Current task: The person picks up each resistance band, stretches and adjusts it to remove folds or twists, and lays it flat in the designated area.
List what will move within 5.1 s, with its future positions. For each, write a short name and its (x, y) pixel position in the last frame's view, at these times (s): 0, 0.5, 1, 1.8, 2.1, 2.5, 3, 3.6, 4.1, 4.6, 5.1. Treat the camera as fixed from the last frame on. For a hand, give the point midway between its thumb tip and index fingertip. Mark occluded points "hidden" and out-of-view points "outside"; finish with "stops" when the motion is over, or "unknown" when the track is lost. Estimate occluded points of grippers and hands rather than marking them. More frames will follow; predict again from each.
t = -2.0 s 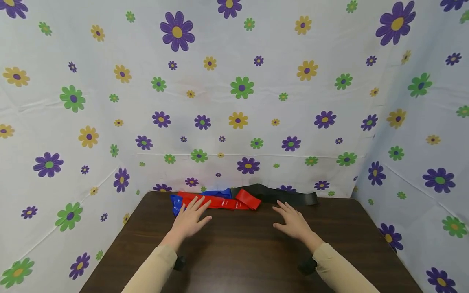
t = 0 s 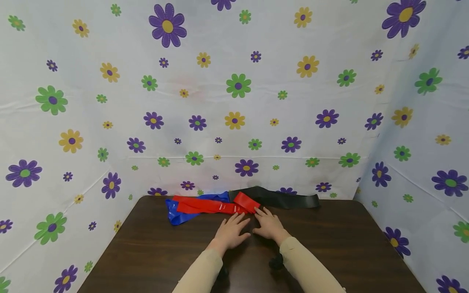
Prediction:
red resistance band: (247, 202) (247, 204) (251, 214) (255, 221) (257, 227) (261, 239) (253, 241) (252, 239) (251, 247) (247, 253) (249, 253)
left hand: (249, 229) (244, 219) (249, 223) (253, 242) (259, 249) (255, 259) (232, 254) (220, 252) (213, 247) (211, 254) (210, 251)
right hand: (253, 224) (254, 219) (251, 232) (262, 239) (258, 237) (265, 232) (281, 227) (285, 231) (286, 244) (284, 253) (284, 249)

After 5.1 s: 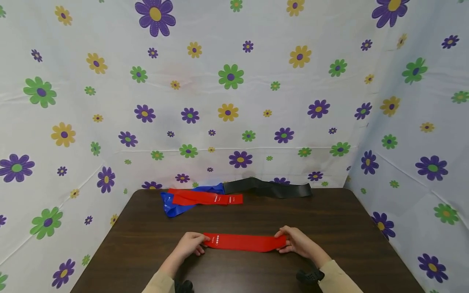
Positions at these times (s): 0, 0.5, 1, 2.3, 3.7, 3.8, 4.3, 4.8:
red resistance band: (245, 243) (245, 243) (244, 242) (232, 236) (224, 237) (224, 237) (221, 238) (218, 240)
left hand: (207, 242) (204, 237) (205, 240) (197, 251) (198, 273) (199, 275) (202, 283) (202, 287)
right hand: (278, 237) (274, 240) (276, 238) (265, 214) (245, 206) (243, 205) (233, 203) (227, 203)

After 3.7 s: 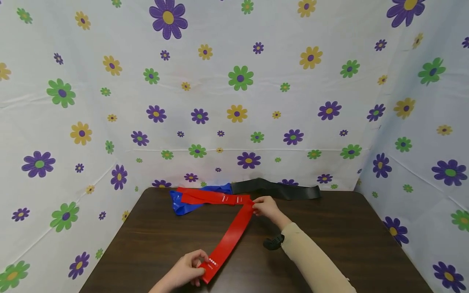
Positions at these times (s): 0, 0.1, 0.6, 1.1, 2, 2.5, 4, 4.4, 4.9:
red resistance band: (232, 237) (231, 237) (229, 238) (226, 239) (222, 241) stops
left hand: (206, 271) (206, 273) (209, 281) (209, 285) stops
right hand: (252, 207) (251, 206) (241, 203) (235, 203) (227, 209) stops

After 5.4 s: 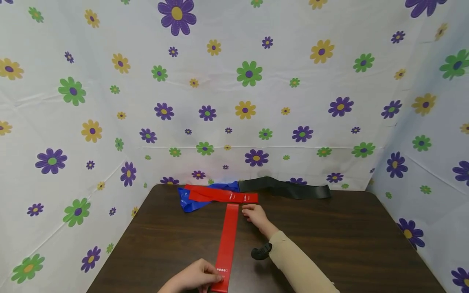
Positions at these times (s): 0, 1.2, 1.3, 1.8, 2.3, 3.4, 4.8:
red resistance band: (210, 194) (210, 194) (210, 194) (212, 193) (210, 196) (209, 201) (220, 216)
left hand: (219, 286) (226, 227) (226, 227) (228, 223) (224, 208) (222, 219) (212, 202)
right hand: (242, 211) (238, 213) (237, 213) (235, 207) (227, 213) (228, 215) (234, 245)

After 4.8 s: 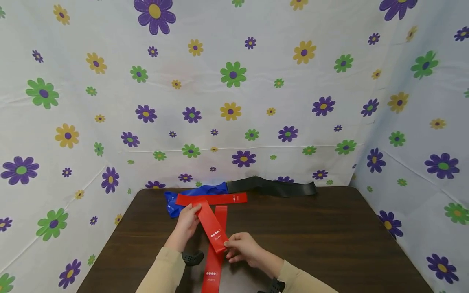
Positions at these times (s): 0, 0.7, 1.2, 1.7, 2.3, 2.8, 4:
red resistance band: (208, 220) (214, 228) (219, 227) (221, 229) (225, 233) (224, 232) (233, 236)
left hand: (199, 206) (196, 205) (197, 204) (197, 203) (204, 207) (205, 203) (221, 202)
right hand: (223, 248) (238, 266) (248, 260) (250, 262) (251, 269) (248, 271) (247, 286)

